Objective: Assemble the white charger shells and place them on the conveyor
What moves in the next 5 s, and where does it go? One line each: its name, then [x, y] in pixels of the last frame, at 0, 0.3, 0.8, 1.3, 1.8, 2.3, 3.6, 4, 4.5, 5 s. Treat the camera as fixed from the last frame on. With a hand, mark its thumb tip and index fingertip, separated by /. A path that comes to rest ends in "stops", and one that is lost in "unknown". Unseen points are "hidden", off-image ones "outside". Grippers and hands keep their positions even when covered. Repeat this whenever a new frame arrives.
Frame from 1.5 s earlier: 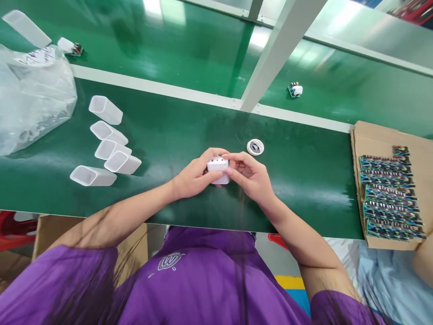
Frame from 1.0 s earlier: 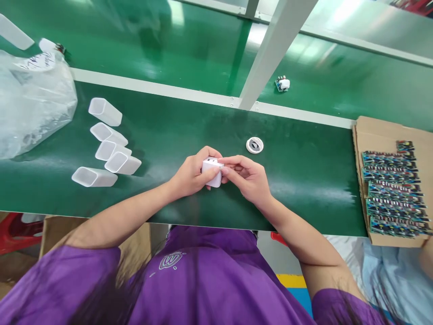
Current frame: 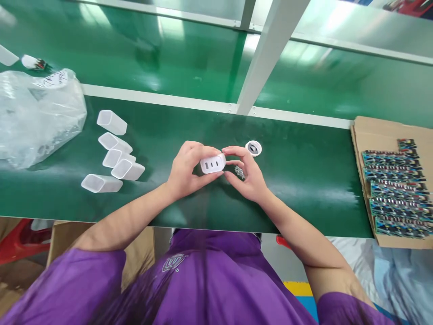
white charger shell: [213, 163] [217, 166] [202, 174] [193, 99] [158, 67] outside stops
white charger shell: [112, 123] [112, 123] [112, 123] [112, 123] [112, 123] [135, 113] [206, 146] [215, 157] [218, 162] [217, 162]
left hand: [222, 171]/[214, 154] [217, 151]/[217, 154] [217, 153]/[223, 157] [202, 136]/[210, 137] [209, 137]/[212, 139] [203, 138]/[205, 132] [209, 142]/[210, 140] [220, 159]/[218, 147] [225, 175]/[220, 151] [226, 176]/[216, 154]
right hand: [224, 172]/[225, 153] [218, 173]/[222, 152] [218, 172]/[217, 153] [211, 113]/[215, 92] [179, 86]/[171, 58] [142, 119]/[137, 108] [241, 161]/[239, 164] [233, 155]/[229, 157] [232, 155]/[226, 156] [233, 159]/[224, 160]

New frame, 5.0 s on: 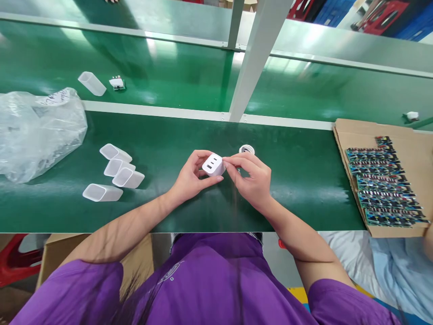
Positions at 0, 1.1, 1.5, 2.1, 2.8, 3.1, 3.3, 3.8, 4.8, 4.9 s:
white charger shell: [214, 165] [212, 166] [213, 167] [205, 161] [203, 171] [202, 171] [202, 172] [204, 164] [211, 174] [211, 175]
round white cap tool: [246, 150] [246, 150] [246, 150] [246, 150] [246, 150] [246, 150] [246, 150] [247, 151] [232, 166] [231, 167]
left hand: [223, 178]/[212, 158] [223, 180]/[210, 159] [223, 182]/[210, 160] [215, 174]/[205, 151] [211, 166]/[209, 160] [213, 169]/[209, 162] [213, 170]/[208, 164] [206, 157]/[209, 152] [217, 170]/[217, 165] [218, 173]/[217, 166]
right hand: [228, 162]/[220, 163] [226, 162]/[219, 163] [226, 162]/[218, 162] [220, 170]/[212, 155] [213, 170]/[211, 165] [213, 172]/[212, 169] [213, 174]/[211, 171] [241, 151]/[246, 145] [224, 161]/[223, 160] [223, 163]/[222, 161]

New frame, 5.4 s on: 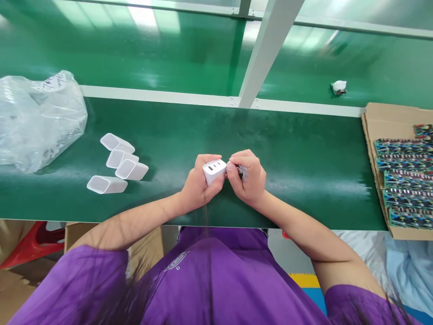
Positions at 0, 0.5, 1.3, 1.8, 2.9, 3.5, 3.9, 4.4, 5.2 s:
white charger shell: [214, 172] [218, 169] [213, 161] [206, 147] [130, 63] stops
white charger shell: [132, 170] [132, 170] [132, 170] [132, 170] [143, 161] [214, 153] [212, 152] [213, 152] [222, 160]
round white cap tool: [238, 170] [240, 159] [251, 145] stops
left hand: [225, 175]/[219, 160] [221, 163]/[220, 154] [227, 170]/[222, 144] [203, 135]/[220, 139] [212, 145]/[213, 140] [213, 137]/[217, 139] [213, 145]/[215, 137] [219, 147]/[211, 139] [229, 169]/[217, 154]
right hand: [230, 166]/[230, 165] [234, 151]/[232, 150] [238, 155]/[232, 147] [208, 155]/[212, 130] [151, 159]/[153, 160] [252, 158]/[247, 158] [250, 163]/[246, 165] [251, 161]/[247, 164] [235, 154]/[229, 155]

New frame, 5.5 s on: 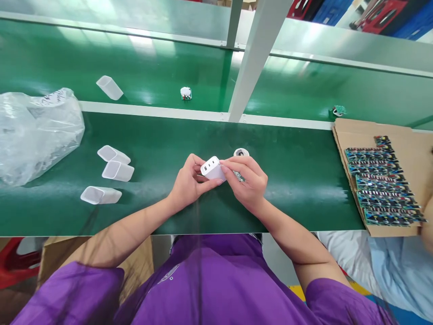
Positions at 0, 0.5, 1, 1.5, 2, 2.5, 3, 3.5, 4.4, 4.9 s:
white charger shell: [213, 170] [211, 171] [209, 163] [205, 173] [204, 174] [207, 165] [208, 173] [209, 175] [207, 179] [208, 173]
round white cap tool: [241, 153] [241, 153] [241, 153] [241, 153] [241, 153] [241, 156] [231, 170] [231, 170] [231, 179] [246, 152]
left hand: [224, 180]/[201, 169] [224, 182]/[204, 170] [217, 172]/[207, 159] [214, 170]/[213, 163] [213, 174]/[212, 167] [211, 156]/[205, 154] [214, 169]/[212, 161] [218, 172]/[214, 167] [219, 181]/[210, 170] [214, 177]/[212, 160]
right hand: [226, 165]/[219, 165] [223, 170]/[213, 166] [223, 167]/[216, 159] [214, 174]/[212, 168] [214, 177]/[211, 173] [236, 159]/[243, 153] [223, 166]/[229, 160] [222, 168]/[228, 162] [221, 178]/[226, 173] [242, 143]/[241, 146]

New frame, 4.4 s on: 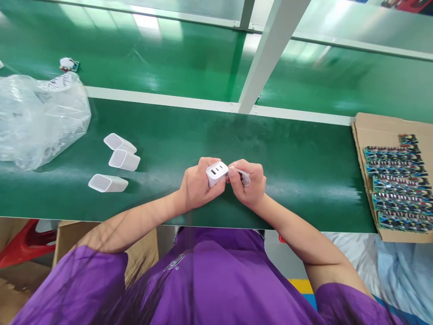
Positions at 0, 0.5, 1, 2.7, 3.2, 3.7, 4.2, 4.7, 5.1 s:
white charger shell: [216, 173] [217, 166] [216, 166] [170, 73] stops
white charger shell: [120, 143] [120, 143] [120, 143] [120, 143] [207, 137] [207, 142] [213, 149] [219, 161] [217, 163]
round white cap tool: [239, 174] [257, 147] [253, 152] hidden hidden [251, 151] stops
left hand: [226, 176]/[217, 163] [221, 171]/[221, 153] [223, 171]/[218, 152] [216, 147]/[217, 145] [204, 134]/[207, 131] [211, 140]/[210, 137] [219, 148]/[215, 141] [229, 171]/[219, 157] [230, 174]/[217, 158]
right hand: [229, 172]/[234, 167] [252, 136]/[251, 140] [245, 140]/[243, 137] [133, 145]/[103, 145] [214, 138]/[213, 135] [240, 162]/[238, 164] [239, 158]/[236, 161] [231, 157]/[226, 159] [231, 162]/[223, 162]

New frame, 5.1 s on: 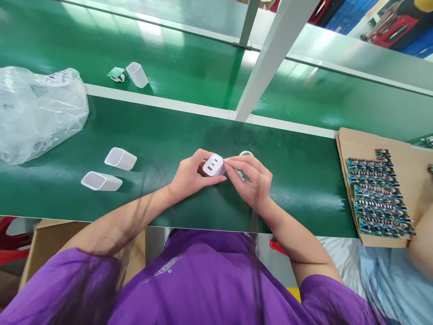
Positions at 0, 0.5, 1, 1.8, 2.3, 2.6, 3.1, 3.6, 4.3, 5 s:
white charger shell: [214, 166] [213, 161] [206, 154] [202, 154] [201, 162] [202, 163] [211, 173] [217, 177] stops
round white cap tool: [246, 154] [246, 154] [246, 154] [246, 154] [246, 158] [243, 161] [233, 170] [237, 169] [233, 173] [235, 168]
left hand: [226, 178]/[214, 162] [224, 171]/[210, 157] [213, 159]/[211, 145] [208, 158]/[208, 143] [212, 153]/[212, 155] [213, 152]/[213, 156] [218, 167]/[218, 167] [217, 179]/[224, 165] [219, 182]/[230, 168] [219, 178]/[220, 167]
right hand: [227, 165]/[220, 165] [227, 166]/[217, 156] [221, 173]/[213, 154] [235, 201]/[214, 159] [239, 156]/[240, 144] [236, 161]/[243, 157] [223, 166]/[225, 162] [231, 164]/[232, 162] [230, 172]/[231, 170] [230, 163]/[232, 162]

